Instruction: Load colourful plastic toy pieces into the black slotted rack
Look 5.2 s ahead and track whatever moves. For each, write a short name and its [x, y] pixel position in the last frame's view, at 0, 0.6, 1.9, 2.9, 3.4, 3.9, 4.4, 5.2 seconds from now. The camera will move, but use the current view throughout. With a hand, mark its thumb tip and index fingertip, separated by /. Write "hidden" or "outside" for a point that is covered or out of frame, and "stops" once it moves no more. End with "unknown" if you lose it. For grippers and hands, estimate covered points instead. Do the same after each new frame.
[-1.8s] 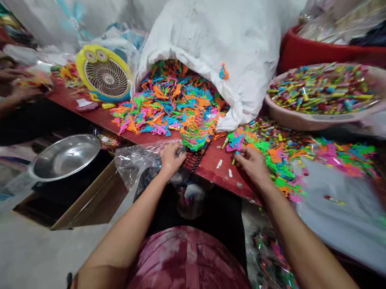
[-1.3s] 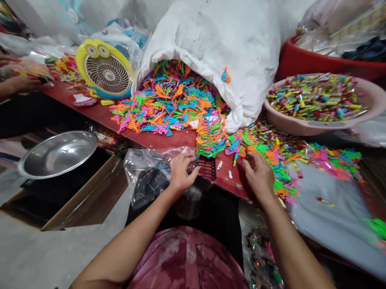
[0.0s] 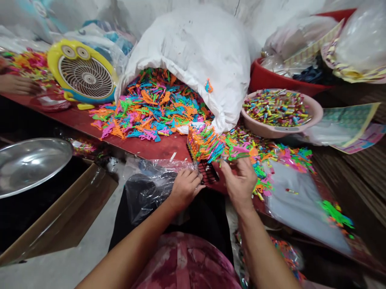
pink and green plastic toy pieces: [235, 155] [219, 164] [208, 158] stops
left hand: [205, 187]/[204, 177] [191, 178]/[188, 173] stops
right hand: [223, 160]/[225, 166] [214, 169]/[212, 165] [206, 162]/[204, 165] [207, 163]/[205, 165] stops

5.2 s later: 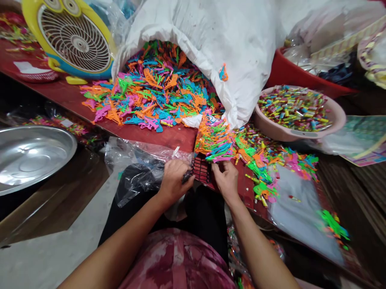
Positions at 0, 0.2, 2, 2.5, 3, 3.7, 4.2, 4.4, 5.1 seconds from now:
black slotted rack with colourful toys: [208, 149] [209, 150] hidden [214, 150] [201, 148] [197, 148] [197, 148] [202, 149] [201, 149]
pink and green plastic toy pieces: [219, 158] [219, 159] [260, 166] [267, 169] [268, 170] [254, 160] [255, 153] hidden hidden
left hand: [194, 176]/[193, 172] [198, 168]/[192, 164] unknown
right hand: [214, 163]/[213, 162] [215, 164]/[212, 162] [247, 173]/[245, 180] [252, 175]/[248, 181] [253, 176]/[248, 180] [242, 170]/[242, 172] [244, 166]/[243, 161] [222, 168]/[218, 165] [212, 166]/[211, 168]

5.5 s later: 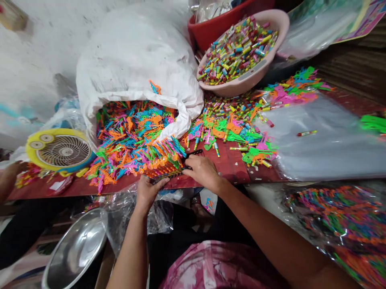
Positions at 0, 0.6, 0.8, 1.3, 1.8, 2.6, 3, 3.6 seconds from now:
pink and green plastic toy pieces: hidden hidden hidden hidden [209, 142] [187, 168] [183, 166] [193, 163]
left hand: [169, 177]/[163, 169] [166, 177]/[159, 175] [161, 174]/[152, 171] [167, 183]/[158, 175] [172, 177]/[166, 172] [167, 177]/[170, 167] [168, 177]/[170, 168] [168, 178]/[168, 170]
right hand: [184, 169]/[187, 169] [185, 170]/[187, 172] [182, 174]/[181, 175] [211, 150]/[210, 150] [222, 148]/[222, 150] [183, 173]/[182, 171] [181, 172]/[184, 172] [189, 172]/[191, 168]

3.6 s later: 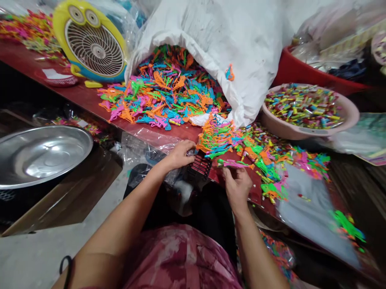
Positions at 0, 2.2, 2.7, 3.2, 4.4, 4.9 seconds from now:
black slotted rack with colourful toys: [209, 147] [209, 144] [215, 148] [226, 151] [220, 152] [221, 151]
pink and green plastic toy pieces: [234, 164] [257, 166] [247, 158] [247, 163] [230, 162] [224, 162]
left hand: [194, 158]/[198, 151] [195, 150]/[194, 141] [204, 139]/[202, 135] [199, 134]/[205, 129] [202, 180]/[208, 175] [201, 179]/[209, 175]
right hand: [225, 168]/[226, 165] [249, 171]/[249, 173] [248, 169]/[246, 164] [242, 165]/[239, 162] [227, 164]/[226, 169] [225, 164]/[223, 166]

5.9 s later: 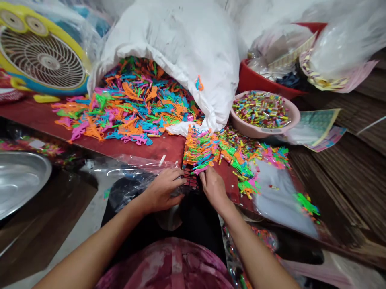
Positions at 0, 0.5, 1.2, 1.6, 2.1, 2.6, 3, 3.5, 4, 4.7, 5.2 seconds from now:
black slotted rack with colourful toys: [197, 158] [188, 158] [195, 158] [197, 156] [198, 157] [196, 155] [201, 154] [204, 154] [201, 153] [198, 154] [200, 158]
pink and green plastic toy pieces: [200, 169] [182, 167] [195, 166] [202, 164] [207, 163] [208, 161] hidden hidden hidden hidden hidden
green and orange plastic toy pieces: hidden hidden hidden hidden hidden hidden [238, 161] [241, 175] [253, 170] [248, 175] [241, 170]
left hand: [181, 193]/[190, 182] [163, 180]/[175, 178] [177, 188]/[192, 179] [179, 190]/[192, 180] [179, 186]/[189, 176] [191, 188]/[195, 176] [205, 187]/[210, 176] [179, 155]/[176, 147] [182, 150]/[182, 138] [181, 159]/[178, 153] [181, 167]/[175, 166]
right hand: [202, 171]/[200, 172] [208, 180]/[203, 175] [207, 174]/[201, 170] [211, 173]/[203, 170] [209, 174]/[204, 170] [210, 169]/[206, 168] [238, 171]/[237, 170] [239, 174]/[235, 171] [267, 171]/[269, 171] [249, 186]/[247, 185] [228, 177]/[229, 184]

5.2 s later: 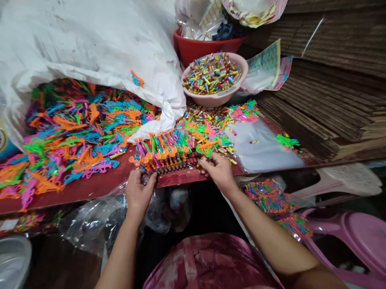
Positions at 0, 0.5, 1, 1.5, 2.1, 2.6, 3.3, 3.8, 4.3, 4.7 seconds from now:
black slotted rack with colourful toys: [169, 155] [169, 156] [168, 156] [168, 157] [168, 155] [166, 156] [175, 148] [178, 147] [183, 146] [183, 148]
green and orange plastic toy pieces: [207, 148] [194, 156] [191, 151] [191, 151] [188, 150] [189, 152] [187, 149] [187, 149] hidden hidden
clear plastic bag: [112, 218] [112, 218] [112, 218] [112, 218] [112, 218] [112, 218] [49, 217] [88, 183] [115, 163] [115, 168]
left hand: [155, 173]/[149, 175] [154, 173]/[150, 175] [154, 173]/[151, 173] [154, 174]/[150, 174] [154, 174]/[151, 173] [154, 174]/[152, 174] [177, 158]/[184, 143] [190, 162]/[188, 142] [194, 151]/[192, 148] [191, 153]/[192, 145]
right hand: [199, 160]/[205, 165] [189, 164]/[193, 168] [190, 161]/[197, 169] [190, 162]/[195, 168] [191, 163]/[195, 169] [188, 164]/[190, 165] [188, 165]/[188, 167] [187, 165]/[186, 165] [187, 164]/[184, 163] [193, 166]/[188, 162]

